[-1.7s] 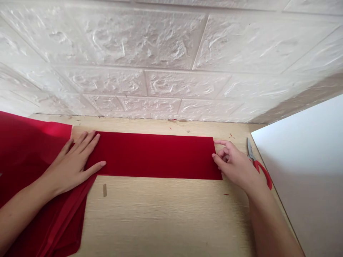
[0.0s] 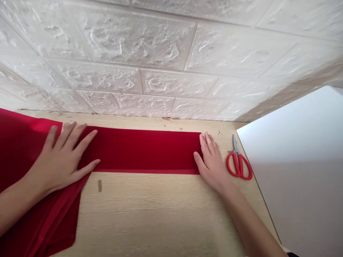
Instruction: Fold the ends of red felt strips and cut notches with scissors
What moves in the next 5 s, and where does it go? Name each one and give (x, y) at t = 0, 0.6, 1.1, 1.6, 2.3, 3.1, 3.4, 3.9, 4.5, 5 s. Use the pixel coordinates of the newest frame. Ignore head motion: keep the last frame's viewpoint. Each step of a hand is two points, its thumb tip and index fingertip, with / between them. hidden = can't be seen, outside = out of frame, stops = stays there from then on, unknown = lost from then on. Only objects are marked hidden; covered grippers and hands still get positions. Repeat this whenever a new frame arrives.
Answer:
left hand: (95, 156)/(94, 132) (166, 172)/(167, 168) (165, 172)/(167, 170) (164, 171)/(167, 174) (164, 173)/(168, 173) (165, 172)/(169, 169) (165, 172)/(168, 169) (164, 172)/(168, 169) stops
right hand: (195, 150)/(198, 135) (200, 160)/(192, 143) (201, 163)/(192, 144) (199, 161)/(191, 146) (178, 151)/(186, 135) (187, 163)/(191, 145) (187, 162)/(194, 145) (188, 160)/(193, 144) (190, 159)/(194, 143) (155, 166)/(163, 140)

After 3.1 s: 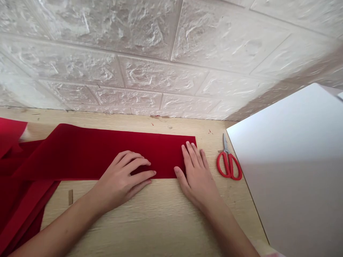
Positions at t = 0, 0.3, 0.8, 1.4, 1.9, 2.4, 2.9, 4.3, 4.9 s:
left hand: (150, 177)/(155, 174) (150, 177)/(154, 173) (150, 177)/(154, 173) (149, 177)/(153, 172) (148, 176)/(151, 172) (149, 176)/(154, 154) (88, 150)/(85, 126) (94, 153)/(83, 126) (94, 152)/(84, 126)
right hand: (175, 165)/(181, 146) (175, 164)/(184, 146) (177, 162)/(183, 144) (179, 161)/(184, 143) (138, 171)/(149, 141) (166, 152)/(173, 134) (166, 151)/(175, 133) (125, 149)/(139, 125) (171, 144)/(178, 130)

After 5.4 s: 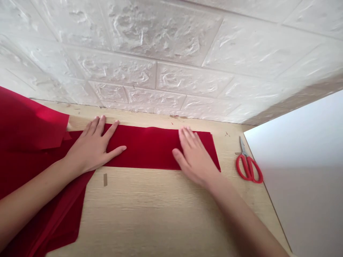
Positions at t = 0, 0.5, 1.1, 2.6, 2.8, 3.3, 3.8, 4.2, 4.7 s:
right hand: (178, 148)/(183, 131) (194, 157)/(198, 142) (194, 155)/(205, 140) (215, 143)/(222, 134) (188, 151)/(191, 136) (194, 150)/(206, 138) (201, 149)/(210, 138) (206, 147)/(210, 136) (208, 147)/(211, 137)

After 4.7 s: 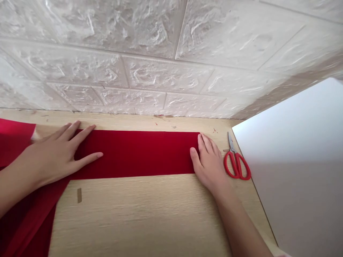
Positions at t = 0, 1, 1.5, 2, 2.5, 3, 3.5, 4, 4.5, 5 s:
right hand: (193, 147)/(196, 135) (192, 147)/(197, 135) (190, 149)/(199, 136) (189, 148)/(198, 136) (190, 148)/(198, 136) (165, 149)/(173, 128) (88, 159)/(108, 134) (186, 143)/(194, 130) stops

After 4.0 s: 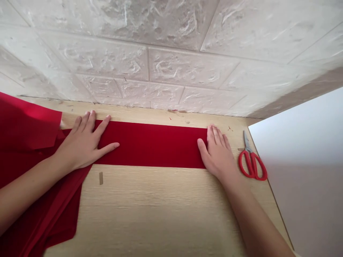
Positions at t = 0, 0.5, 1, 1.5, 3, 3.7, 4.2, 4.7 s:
left hand: (117, 142)/(107, 117) (112, 136)/(108, 117) (116, 141)/(106, 116) (128, 152)/(126, 146) (115, 158)/(118, 156) (75, 148)/(95, 148) (78, 145)/(94, 142) (84, 140)/(91, 143)
right hand: (200, 138)/(208, 127) (200, 140)/(208, 126) (200, 139)/(209, 127) (171, 157)/(168, 150) (161, 157)/(159, 158) (175, 162)/(172, 161) (199, 159)/(196, 160) (200, 153)/(198, 156)

